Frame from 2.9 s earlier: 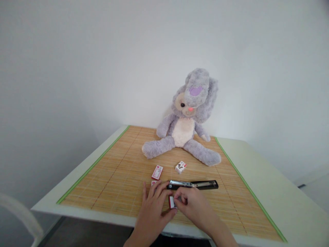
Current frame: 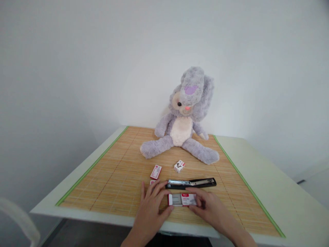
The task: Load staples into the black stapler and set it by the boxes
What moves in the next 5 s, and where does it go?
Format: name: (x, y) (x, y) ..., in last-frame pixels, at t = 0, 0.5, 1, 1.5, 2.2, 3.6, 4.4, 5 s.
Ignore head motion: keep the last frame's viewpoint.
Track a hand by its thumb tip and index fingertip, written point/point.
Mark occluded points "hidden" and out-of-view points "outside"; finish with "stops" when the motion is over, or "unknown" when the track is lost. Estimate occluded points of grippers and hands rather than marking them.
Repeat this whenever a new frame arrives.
red and white sliding staple box: (182, 200) (179, 201) (179, 202) (178, 202) (179, 202) (164, 192) (160, 190) (131, 187)
red and white staple box: (156, 172) (156, 172) (156, 172) (156, 172) (156, 172) (156, 172) (157, 171) (129, 170)
left hand: (169, 207)/(172, 195) (171, 209)/(174, 197) (173, 210)/(175, 196) (171, 209)/(174, 196) (172, 207)/(176, 197) (163, 199)/(160, 193) (161, 194)/(160, 175) (133, 187)/(129, 173)
right hand: (193, 207)/(187, 192) (190, 208)/(186, 198) (188, 210)/(183, 197) (217, 188)/(214, 174) (196, 177)/(196, 175) (186, 186)/(191, 187) stops

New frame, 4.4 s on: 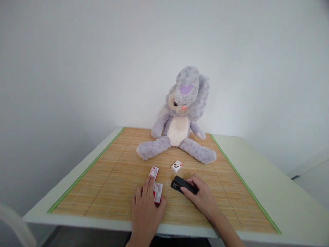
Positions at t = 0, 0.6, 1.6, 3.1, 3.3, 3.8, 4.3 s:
black stapler: (184, 185) (185, 186) (185, 186) (186, 186) (181, 188) (151, 189) (134, 186)
red and white sliding staple box: (157, 192) (127, 190) (128, 190) (128, 190) (128, 190) (128, 190) (126, 188)
red and white staple box: (154, 173) (125, 172) stops
small white box with black picture: (177, 166) (177, 166) (176, 166) (131, 174) stops
left hand: (158, 196)/(157, 177) (130, 190)/(126, 176) (171, 174)/(181, 167) (125, 180)/(124, 172) (127, 180)/(122, 172) (127, 179)/(125, 171) (122, 180)/(124, 171)
right hand: (184, 187)/(188, 188) (184, 188)/(188, 188) (185, 188)/(189, 188) (185, 186)/(187, 189) (177, 199)/(180, 191) (154, 210)/(153, 199) (131, 206)/(136, 191)

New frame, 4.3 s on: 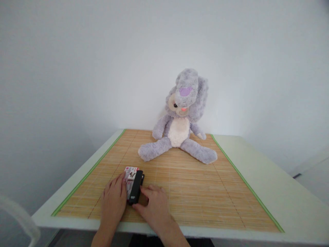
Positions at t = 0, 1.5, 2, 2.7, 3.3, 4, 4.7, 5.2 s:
left hand: (124, 181)/(126, 173) (121, 182)/(122, 172) (112, 182)/(114, 174) (172, 188)/(172, 174) (172, 189)/(173, 177) (179, 196)/(181, 189) (186, 196)/(184, 207) (184, 194)/(183, 207)
right hand: (134, 207)/(139, 192) (130, 206)/(135, 189) (136, 209)/(141, 183) (184, 191)/(185, 175) (178, 189)/(172, 177) (195, 173)/(189, 163) (200, 168)/(188, 158) (199, 169)/(188, 158)

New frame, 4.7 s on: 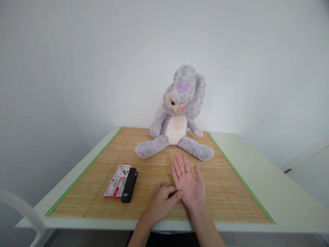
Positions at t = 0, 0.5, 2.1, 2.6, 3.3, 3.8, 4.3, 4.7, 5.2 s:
left hand: (183, 192)/(181, 203) (181, 191)/(180, 204) (197, 211)/(195, 199) unknown
right hand: (196, 165)/(185, 155) (195, 166)/(185, 156) (160, 189)/(162, 171) (171, 191)/(176, 177) (169, 185)/(165, 171) (173, 181)/(175, 166) (174, 184)/(176, 170) (177, 185)/(180, 170) (176, 186)/(180, 171)

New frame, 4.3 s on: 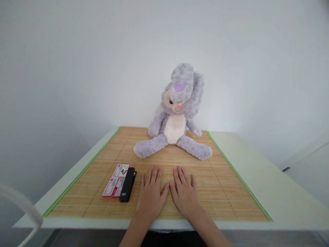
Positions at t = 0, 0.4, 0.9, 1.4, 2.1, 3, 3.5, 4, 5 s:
black stapler: (128, 185) (128, 185) (128, 185) (128, 185) (128, 185) (127, 183) (145, 175) (164, 173) (168, 172)
right hand: (172, 183)/(174, 169) (175, 184)/(179, 169) (174, 184)/(179, 170) (174, 185)/(179, 170) (174, 184)/(179, 169) (121, 187)/(134, 176) (148, 178)/(150, 175) (170, 175)/(167, 174) (175, 163)/(175, 159)

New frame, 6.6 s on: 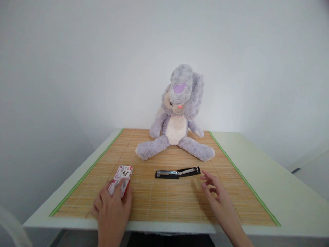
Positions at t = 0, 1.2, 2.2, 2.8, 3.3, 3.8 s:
red and white sliding staple box: (123, 188) (179, 194) (176, 194) (175, 194) (169, 194) (175, 195)
left hand: (128, 189)/(125, 181) (176, 202)/(179, 185) (168, 201)/(169, 191) stops
right hand: (205, 184)/(203, 173) (189, 190)/(190, 199) (183, 202)/(181, 197) (180, 194)/(178, 188) (172, 193)/(170, 195) (184, 193)/(183, 194)

